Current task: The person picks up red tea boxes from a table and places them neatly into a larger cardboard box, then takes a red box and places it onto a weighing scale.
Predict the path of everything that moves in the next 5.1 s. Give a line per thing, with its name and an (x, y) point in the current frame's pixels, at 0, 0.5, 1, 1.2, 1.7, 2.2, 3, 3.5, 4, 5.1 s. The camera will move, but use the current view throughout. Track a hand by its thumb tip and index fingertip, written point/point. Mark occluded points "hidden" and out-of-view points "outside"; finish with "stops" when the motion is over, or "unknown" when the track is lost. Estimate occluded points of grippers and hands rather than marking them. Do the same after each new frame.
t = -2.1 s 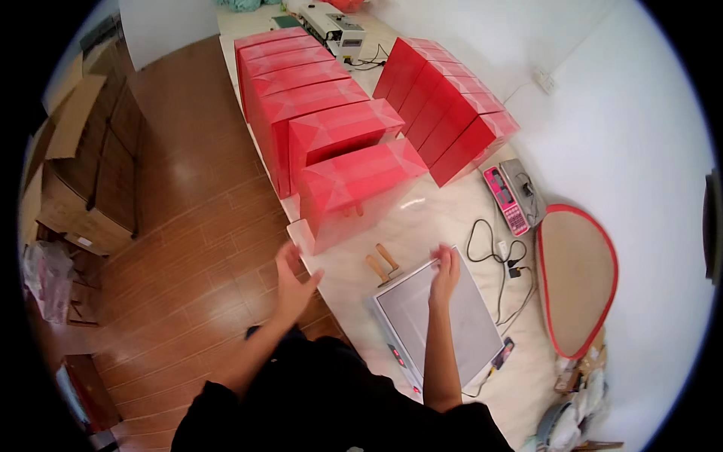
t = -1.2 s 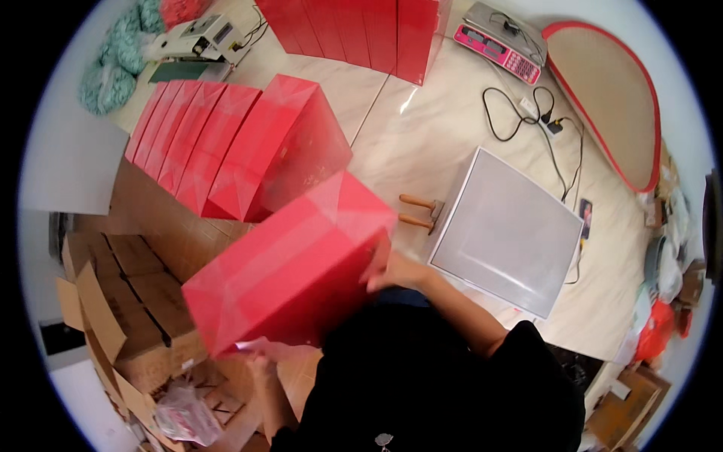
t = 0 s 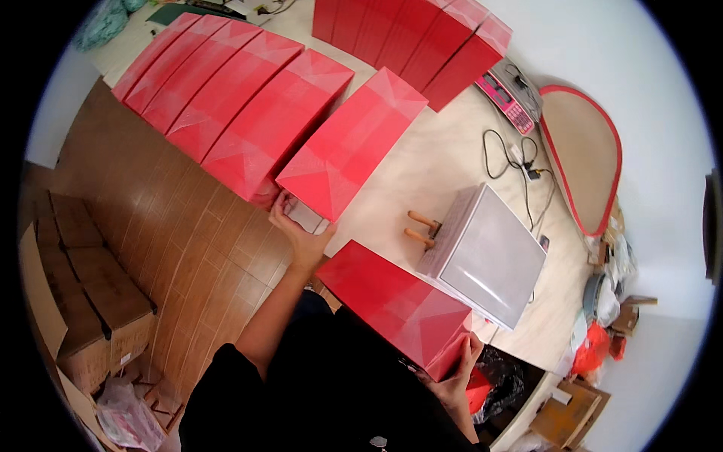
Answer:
red tea box: (395, 307) (409, 316) (363, 341) (281, 336) (115, 320) (57, 249) hidden hidden hidden (62, 355)
red tea box: (350, 145) (353, 142) (239, 352) (176, 387) (91, 420) hidden hidden (57, 354) (84, 349) (73, 376)
left hand: (338, 219)/(281, 196) (343, 213)/(295, 190) (270, 357)/(221, 332) (208, 380)/(167, 371) (120, 413)/(97, 420) unknown
right hand: (415, 372)/(468, 336) (423, 369)/(466, 337) (397, 350)/(388, 320) (331, 338)/(300, 319) (139, 318)/(107, 289) (69, 244)/(49, 225) unknown

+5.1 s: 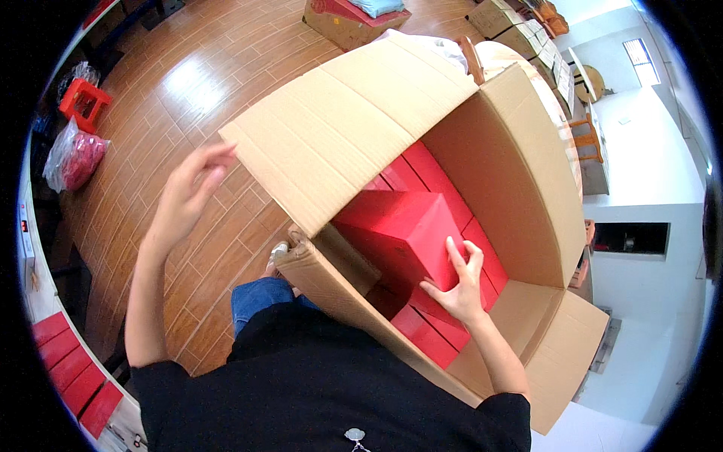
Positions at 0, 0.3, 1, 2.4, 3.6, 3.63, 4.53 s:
red tea box: (404, 237) (389, 229) hidden hidden hidden hidden hidden
red tea box: (78, 383) (78, 383) (78, 383) (78, 383) (78, 383) (78, 383) (91, 405)
red tea box: hidden hidden hidden hidden hidden (97, 422) (56, 315)
left hand: (221, 171)/(232, 145) (190, 213)/(196, 195) (167, 306)/(165, 288) (88, 403)/(108, 432) outside outside unknown
right hand: (422, 285)/(447, 239) (375, 248)/(386, 209) (406, 178)/(410, 173) (57, 339)/(54, 348) unknown

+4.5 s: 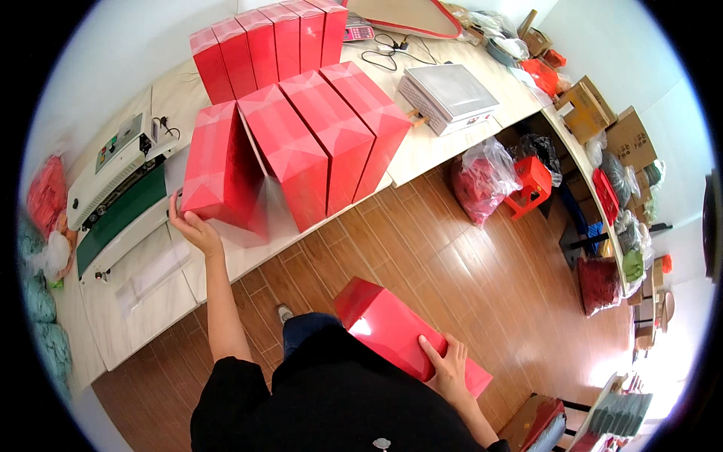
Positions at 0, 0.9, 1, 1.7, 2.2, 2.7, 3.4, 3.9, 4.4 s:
red tea box: (224, 169) (218, 198) (213, 212) (317, 394) (381, 446) (414, 451) outside outside hidden
red tea box: (407, 339) (375, 370) (380, 386) hidden hidden outside outside outside outside
left hand: (194, 209)/(173, 198) (202, 248)/(165, 231) (192, 257)/(157, 233) (289, 428)/(305, 414) outside outside outside unknown
right hand: (411, 375)/(420, 338) (359, 411)/(409, 397) (360, 426)/(416, 420) unknown

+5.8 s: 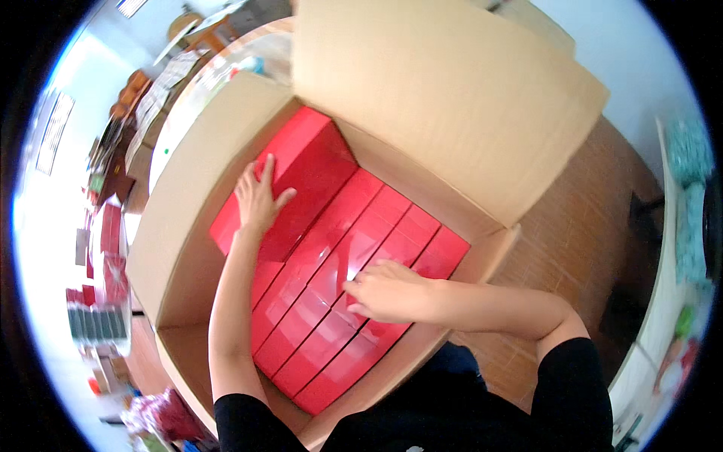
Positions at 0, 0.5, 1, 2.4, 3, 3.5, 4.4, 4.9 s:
red tea box: (288, 181) (272, 215) stops
left hand: (287, 193)/(265, 158) outside outside unknown
right hand: (354, 311)/(357, 292) (297, 401)/(292, 404) outside outside outside outside outside outside

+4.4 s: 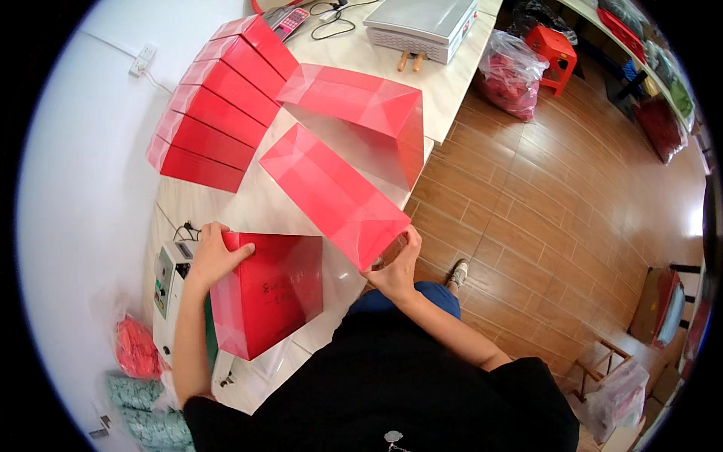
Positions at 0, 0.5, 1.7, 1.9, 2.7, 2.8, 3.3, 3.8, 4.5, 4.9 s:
red tea box: (336, 198) (309, 232) outside outside outside outside outside outside outside outside
red tea box: (265, 288) (252, 307) hidden hidden outside outside outside outside stops
left hand: (250, 251)/(225, 232) (275, 253)/(268, 235) unknown
right hand: (364, 257)/(404, 224) (361, 270)/(398, 240) outside outside outside outside outside unknown

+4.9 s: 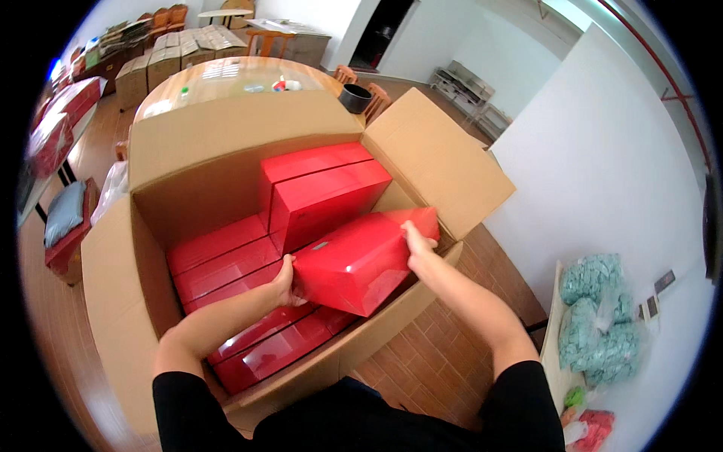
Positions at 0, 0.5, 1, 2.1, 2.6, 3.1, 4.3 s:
red tea box: (361, 260) (345, 236) (339, 226) hidden hidden hidden hidden
left hand: (296, 253)/(312, 270) (276, 248)/(294, 258) (280, 246)/(286, 259) outside outside outside unknown
right hand: (402, 223)/(421, 237) (365, 218)/(396, 222) (377, 208)/(377, 222) outside unknown

